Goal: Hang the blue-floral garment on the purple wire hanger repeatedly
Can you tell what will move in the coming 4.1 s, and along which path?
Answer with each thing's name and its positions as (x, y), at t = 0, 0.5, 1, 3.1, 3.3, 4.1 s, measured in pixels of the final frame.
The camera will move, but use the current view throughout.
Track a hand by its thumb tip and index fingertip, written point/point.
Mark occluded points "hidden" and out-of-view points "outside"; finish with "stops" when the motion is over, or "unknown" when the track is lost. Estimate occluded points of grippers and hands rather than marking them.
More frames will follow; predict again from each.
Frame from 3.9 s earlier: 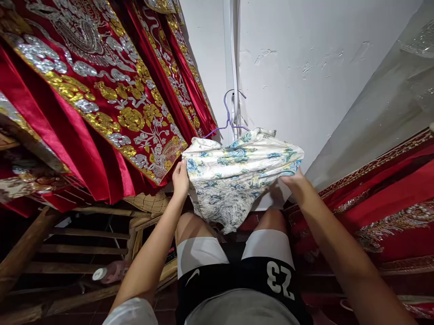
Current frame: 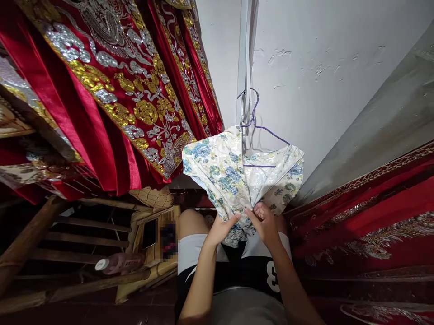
blue-floral garment: (241, 181) (238, 178) (249, 172) (249, 173) (255, 173) (260, 211)
left hand: (241, 214)/(237, 201) (229, 207)/(217, 196) (247, 211)/(245, 217) unknown
right hand: (245, 211)/(254, 217) (255, 207)/(255, 217) (254, 180)/(252, 189) (245, 203)/(245, 215) (251, 201)/(252, 213) unknown

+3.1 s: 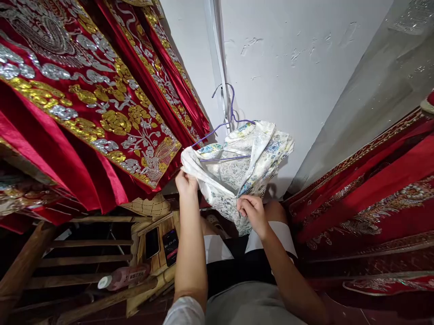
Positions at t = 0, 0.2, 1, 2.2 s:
blue-floral garment: (239, 170) (246, 168) (253, 207) (234, 202)

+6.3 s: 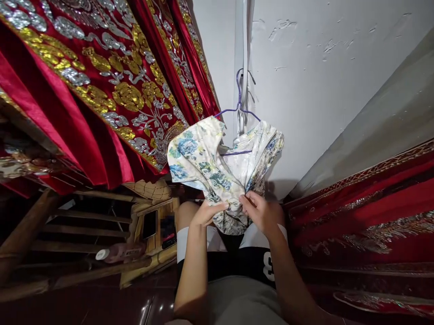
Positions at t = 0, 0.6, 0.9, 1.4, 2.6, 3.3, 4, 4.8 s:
blue-floral garment: (224, 170) (235, 167) (242, 160) (224, 163) (245, 162) (251, 213) (245, 191) (224, 185)
left hand: (230, 204)/(228, 189) (214, 193)/(201, 190) (240, 204)/(242, 207) (239, 204)/(237, 209) (196, 163)/(202, 165) (265, 209)/(269, 215) (236, 229)/(228, 227) (187, 159)/(190, 164)
right hand: (240, 196)/(247, 208) (241, 197)/(244, 205) (236, 199)/(239, 208) (252, 115)/(244, 124) (239, 192)/(240, 199) (259, 193)/(255, 205) (249, 158)/(241, 143) (258, 160)/(258, 162)

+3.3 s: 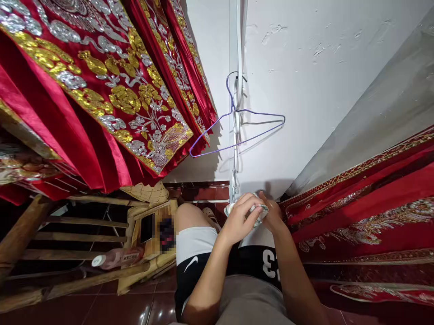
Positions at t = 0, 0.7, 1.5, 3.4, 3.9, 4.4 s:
blue-floral garment: (250, 211) (242, 189) (222, 184) (241, 156) (181, 229) (230, 160)
purple wire hanger: (236, 128) (236, 128) (236, 128) (223, 103) (180, 176) (266, 126)
left hand: (263, 207)/(266, 212) (235, 227)/(227, 226) (185, 160)/(188, 165) (196, 117)/(191, 130) (209, 134)/(209, 158) unknown
right hand: (257, 191)/(253, 203) (246, 158)/(238, 143) (254, 159)/(255, 161) (294, 116)/(292, 115) (228, 196)/(224, 158) (279, 164)/(287, 144)

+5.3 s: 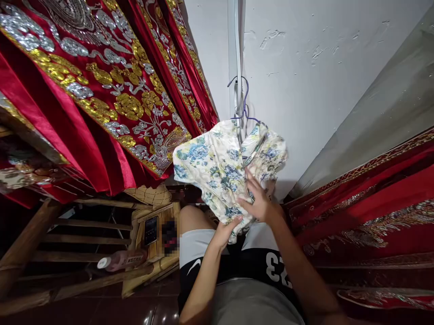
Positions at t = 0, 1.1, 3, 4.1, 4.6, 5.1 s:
blue-floral garment: (231, 172) (232, 169) (238, 167) (237, 164) (244, 165) (244, 166)
left hand: (240, 216)/(235, 203) (225, 214)/(212, 208) (247, 209)/(248, 212) (197, 125)/(200, 126) (183, 149)/(189, 148) (190, 144)/(192, 145)
right hand: (239, 197)/(240, 175) (240, 206)/(241, 217) (246, 138)/(249, 131) (243, 157)/(251, 151) (255, 186)/(263, 166) (249, 189)/(256, 169)

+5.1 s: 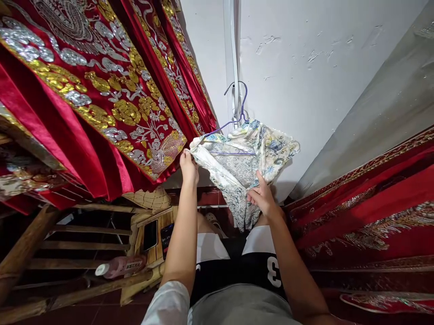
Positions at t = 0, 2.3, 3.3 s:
blue-floral garment: (243, 169) (253, 216) (229, 184)
purple wire hanger: (239, 136) (239, 136) (250, 140)
left hand: (189, 148)/(190, 149) (244, 230)/(241, 229) (210, 143)/(209, 143)
right hand: (248, 192)/(255, 172) (241, 193)/(250, 206) (265, 168)/(261, 169)

